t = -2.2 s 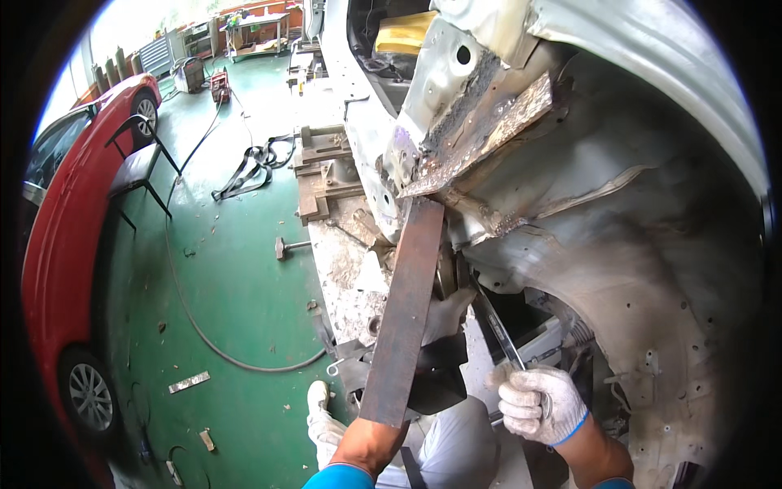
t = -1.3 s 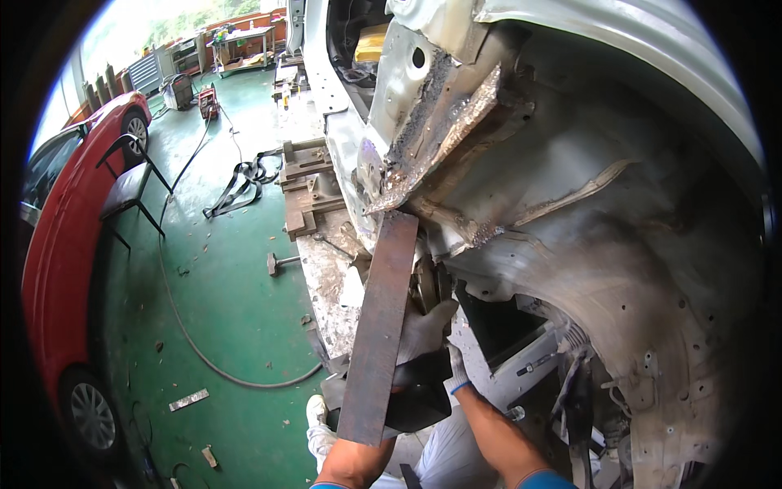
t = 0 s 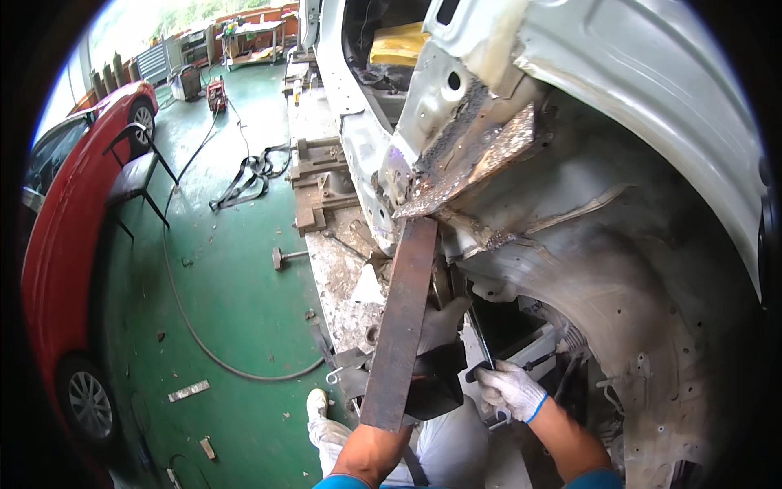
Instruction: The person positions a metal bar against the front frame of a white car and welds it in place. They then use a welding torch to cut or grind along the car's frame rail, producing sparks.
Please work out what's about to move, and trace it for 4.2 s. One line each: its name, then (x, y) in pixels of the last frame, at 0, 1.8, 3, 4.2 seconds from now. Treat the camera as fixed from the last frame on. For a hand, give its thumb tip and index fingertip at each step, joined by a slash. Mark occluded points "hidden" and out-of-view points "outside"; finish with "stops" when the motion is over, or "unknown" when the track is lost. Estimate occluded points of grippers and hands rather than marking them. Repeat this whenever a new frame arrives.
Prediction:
left hand: (463, 301)/(451, 299) (461, 299)/(442, 282) (457, 304)/(442, 282) (466, 302)/(456, 290)
right hand: (477, 371)/(472, 380) (425, 333)/(425, 338) (472, 383)/(474, 393) (427, 334)/(428, 337)

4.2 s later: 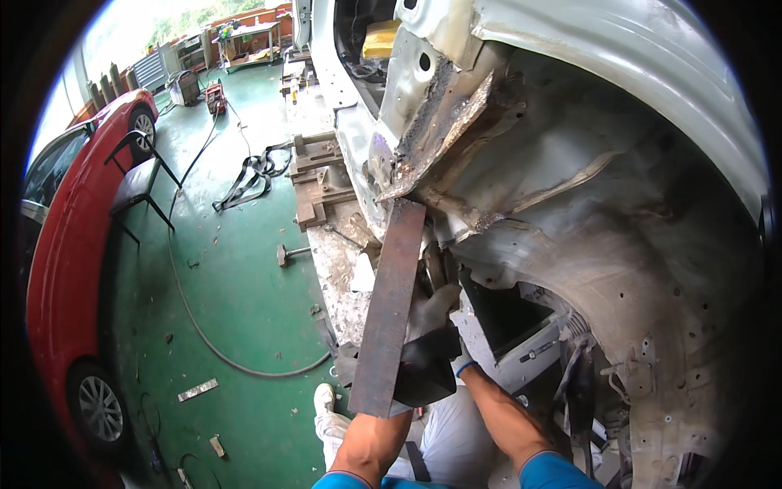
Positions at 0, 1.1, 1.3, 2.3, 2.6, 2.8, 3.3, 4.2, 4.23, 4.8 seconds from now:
long steel wrench: hidden (469, 335) (477, 338) (467, 319) hidden hidden hidden hidden hidden hidden
left hand: (462, 289)/(452, 277) (464, 297)/(452, 277) (463, 294)/(452, 273) (463, 300)/(450, 272) (465, 296)/(452, 269) (465, 296)/(452, 268) (468, 302)/(455, 270) (461, 295)/(447, 261) (461, 296)/(447, 262) (459, 288)/(443, 267)
right hand: (429, 324)/(431, 327) (455, 363)/(461, 380) (471, 368)/(482, 390) (452, 351)/(450, 351) (435, 327)/(435, 328) (433, 316)/(433, 318) (427, 313)/(426, 317) (429, 326)/(424, 334) (430, 328)/(424, 336) (452, 347)/(437, 357)

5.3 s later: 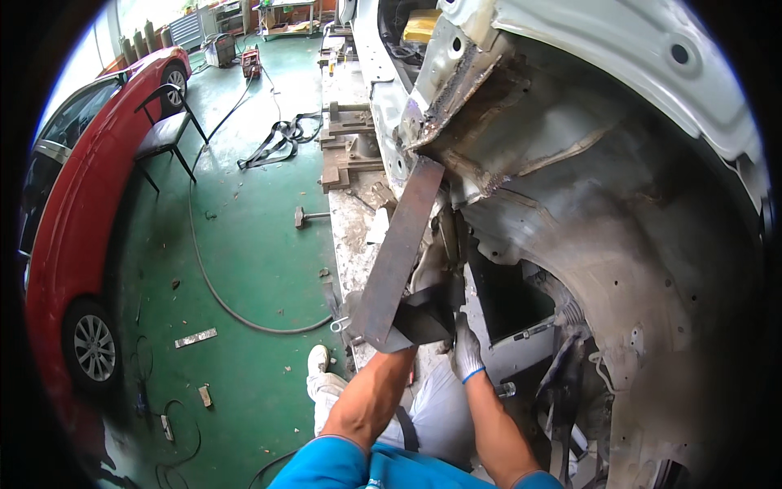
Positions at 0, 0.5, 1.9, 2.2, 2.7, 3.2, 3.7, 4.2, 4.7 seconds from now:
long steel wrench: hidden hidden hidden hidden hidden hidden hidden (478, 303) (477, 285)
left hand: (457, 279)/(451, 272) (469, 261)/(447, 245) (462, 274)/(433, 255) (463, 272)/(432, 253) stops
right hand: (462, 311)/(442, 327) (455, 304)/(440, 307) (452, 324)/(445, 337) (460, 316)/(453, 339) (479, 312)/(470, 341) (485, 310)/(480, 342) (484, 314)/(471, 343) (470, 332)/(467, 339) (461, 319)/(458, 329)

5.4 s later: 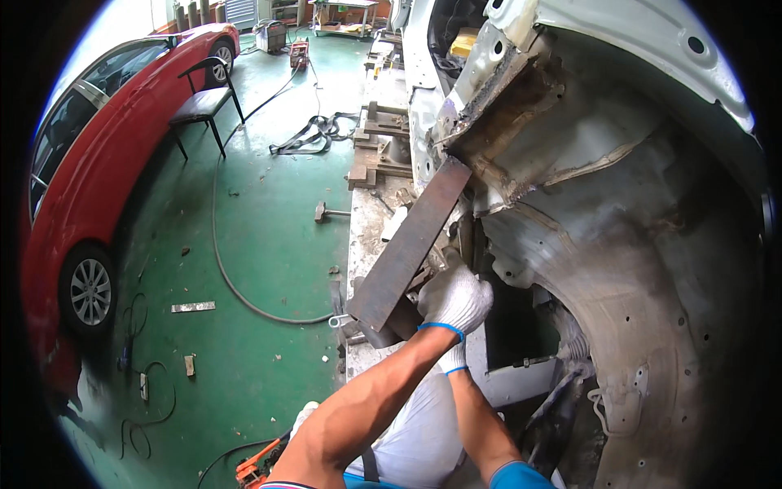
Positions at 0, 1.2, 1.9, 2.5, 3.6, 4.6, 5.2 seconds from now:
left hand: (475, 282)/(447, 260) (476, 284)/(448, 261) (480, 268)/(449, 262) (470, 282)/(452, 264) (479, 284)/(456, 263) (478, 271)/(449, 260) (483, 267)/(450, 261)
right hand: (430, 321)/(441, 305) (442, 338)/(440, 342) (467, 319)/(447, 329) (462, 328)/(446, 344) (486, 332)/(475, 358) (468, 345)/(466, 350) (431, 318)/(439, 307)

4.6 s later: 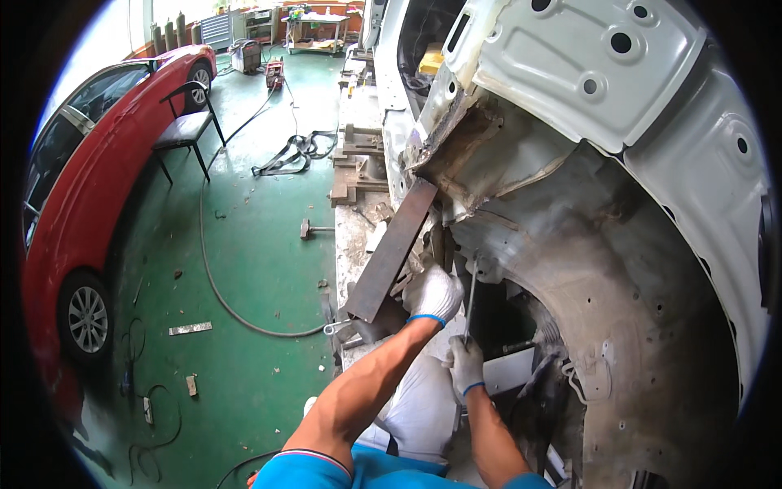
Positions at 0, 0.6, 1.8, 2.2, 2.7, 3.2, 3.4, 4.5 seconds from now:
long steel wrench: (470, 302) hidden hidden hidden (453, 318) (447, 321) (444, 327) (430, 354)
black webbing strap: (379, 324) (379, 324) (379, 324) (379, 324) (379, 324) (379, 324) (379, 324) (345, 312)
left hand: (451, 271)/(425, 263) (455, 267)/(427, 265) (448, 275)/(431, 266) (466, 255)/(455, 261) (465, 259)/(443, 263) (457, 273)/(431, 258) (446, 284)/(427, 266) (423, 295)/(416, 281)
right hand: (451, 338)/(449, 342) (417, 318)/(423, 308) (442, 325)/(432, 323) (458, 319)/(456, 344) (440, 327)/(433, 343) (432, 330)/(428, 341) (423, 324)/(421, 329) (434, 371)/(442, 373)

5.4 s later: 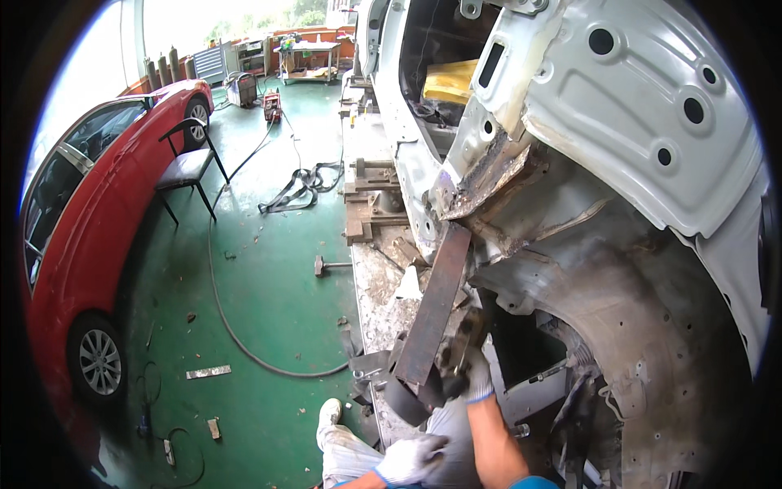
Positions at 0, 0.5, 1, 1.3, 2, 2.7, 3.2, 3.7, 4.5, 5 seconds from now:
heavy metal pulling clamp: (462, 342) (486, 394) (455, 398) (457, 398) (452, 389) (468, 418) (466, 420) (426, 407) (441, 357) hidden
black webbing strap: (409, 391) (395, 393) (382, 388) (380, 389) (383, 397) (383, 407) (375, 403) (382, 389) (376, 370) (369, 364)
left hand: (441, 457)/(449, 439) (433, 455)/(425, 416) (453, 419)/(444, 375) (450, 417)/(442, 374) (461, 423)/(430, 373) (459, 454)/(448, 390) (457, 450)/(455, 407) (410, 468)/(410, 451) (367, 466)/(361, 458) (233, 459)/(234, 461)
right hand: (460, 345)/(451, 337) (451, 421)/(469, 384) (440, 438)/(436, 407) (442, 437)/(438, 407) (464, 414)/(458, 403) (460, 445)/(469, 415) (453, 436)/(454, 408) (433, 393)/(430, 391) (429, 363)/(428, 368) (435, 323)/(490, 308)

